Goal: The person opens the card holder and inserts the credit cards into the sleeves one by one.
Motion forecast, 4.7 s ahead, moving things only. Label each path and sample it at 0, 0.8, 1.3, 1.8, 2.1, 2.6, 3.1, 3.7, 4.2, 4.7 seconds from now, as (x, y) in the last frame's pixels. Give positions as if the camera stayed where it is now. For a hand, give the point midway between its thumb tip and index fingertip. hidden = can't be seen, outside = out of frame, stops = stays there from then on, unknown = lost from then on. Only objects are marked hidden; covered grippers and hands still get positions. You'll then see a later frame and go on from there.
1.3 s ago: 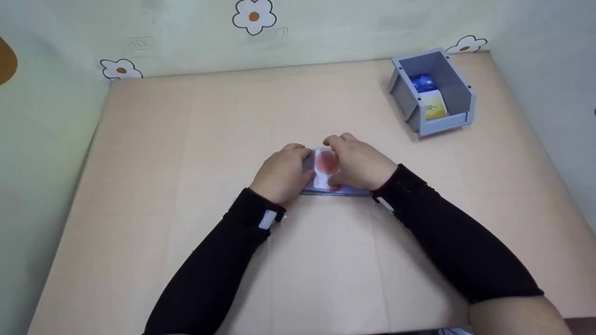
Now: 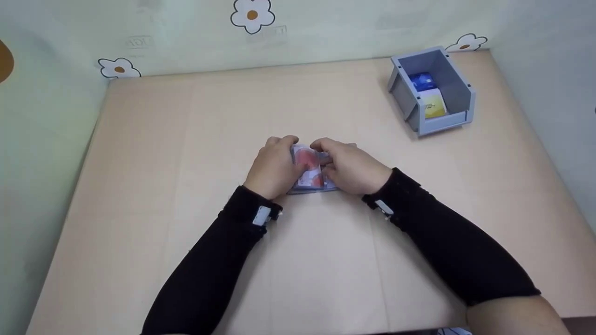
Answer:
gray card holder: (314, 170) (329, 168) (336, 166) stops
left hand: (299, 154) (305, 153) (319, 146) (332, 167) (330, 175) (332, 179) stops
right hand: (315, 161) (356, 156) (355, 151) (353, 153) (355, 150) (340, 162) (346, 161) (349, 168) stops

